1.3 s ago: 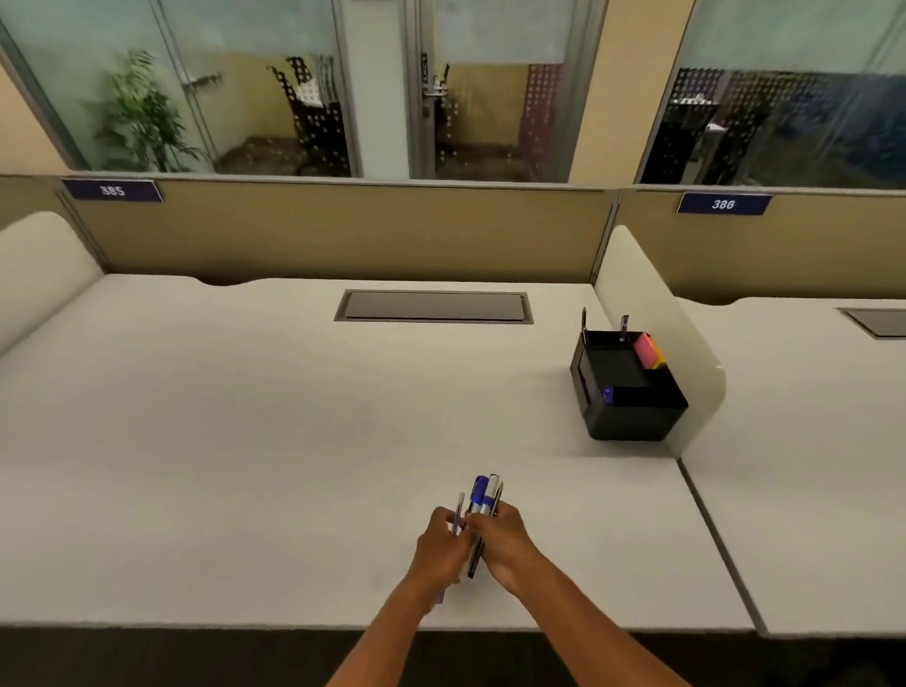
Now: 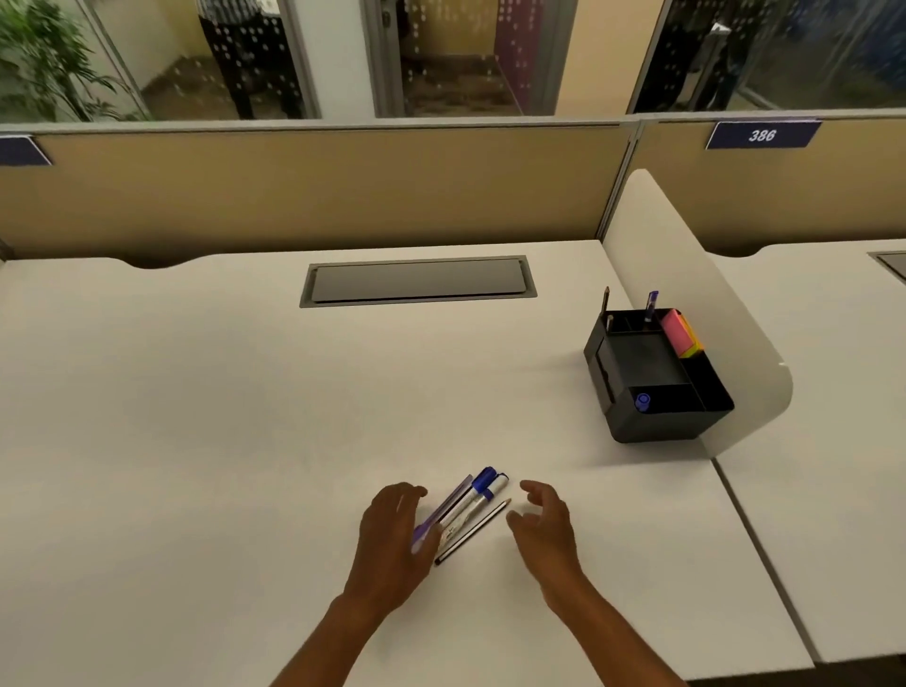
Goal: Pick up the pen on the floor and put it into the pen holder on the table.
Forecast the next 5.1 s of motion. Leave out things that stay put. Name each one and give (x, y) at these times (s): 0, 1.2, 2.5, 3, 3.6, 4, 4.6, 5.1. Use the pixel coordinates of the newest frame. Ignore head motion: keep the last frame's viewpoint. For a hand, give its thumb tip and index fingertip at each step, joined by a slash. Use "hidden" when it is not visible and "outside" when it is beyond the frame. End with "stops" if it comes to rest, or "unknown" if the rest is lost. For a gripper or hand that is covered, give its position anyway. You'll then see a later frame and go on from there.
pair of white markers with blue caps: (473, 501) (475, 511) (705, 383) (669, 393) (649, 399) stops
purple ballpoint pen: (442, 511) (442, 511) (442, 511) (442, 511) (442, 511) (438, 511) (475, 465) (576, 352)
black and silver pen: (473, 533) (473, 533) (473, 533) (473, 533) (473, 533) (473, 534) (584, 437) (701, 313)
left hand: (439, 525)/(427, 492) (447, 557)/(424, 512) (450, 567)/(407, 521) (448, 570)/(406, 508) (418, 546)/(405, 513) (400, 525)/(405, 533) (457, 473)/(458, 468) (569, 341)/(567, 334)
right hand: (511, 512)/(521, 483) (501, 511)/(488, 484) (714, 376)/(722, 369) (671, 393)/(683, 386) (486, 526)/(480, 499) (474, 534)/(473, 526) (582, 444)/(584, 433) (703, 303)/(710, 307)

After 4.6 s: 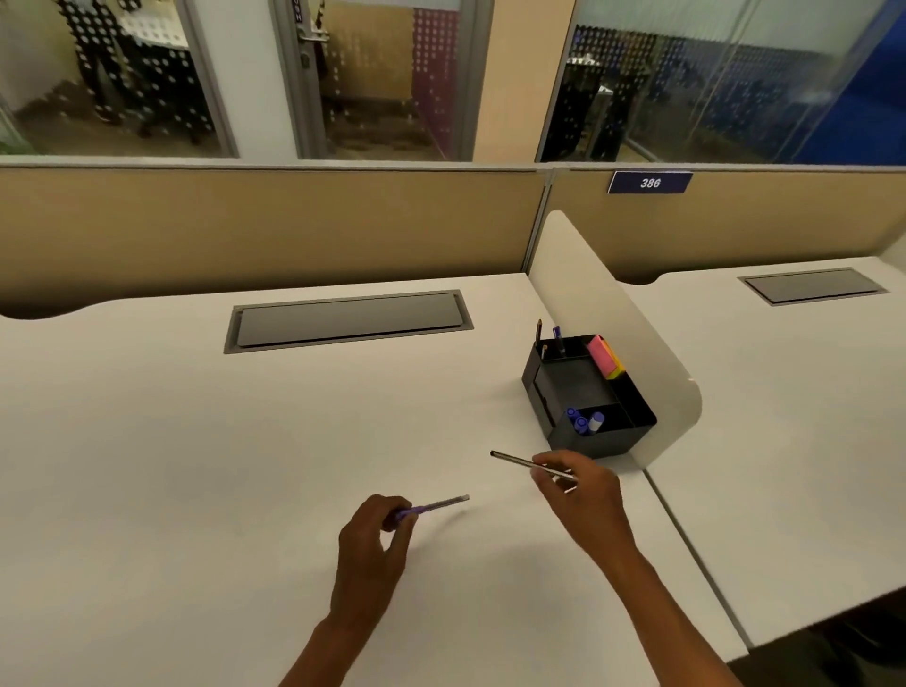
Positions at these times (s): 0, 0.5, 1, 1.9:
purple ballpoint pen: (429, 507) (520, 383) (579, 328) hidden
black and silver pen: (534, 466) (623, 341) (650, 343) (589, 334)
left hand: (413, 520)/(414, 514) (514, 375)/(512, 369) (591, 308)/(587, 305) (521, 328)/(520, 325)
right hand: (533, 474)/(534, 462) (625, 332)/(630, 335) (658, 335)/(659, 329) (597, 323)/(593, 325)

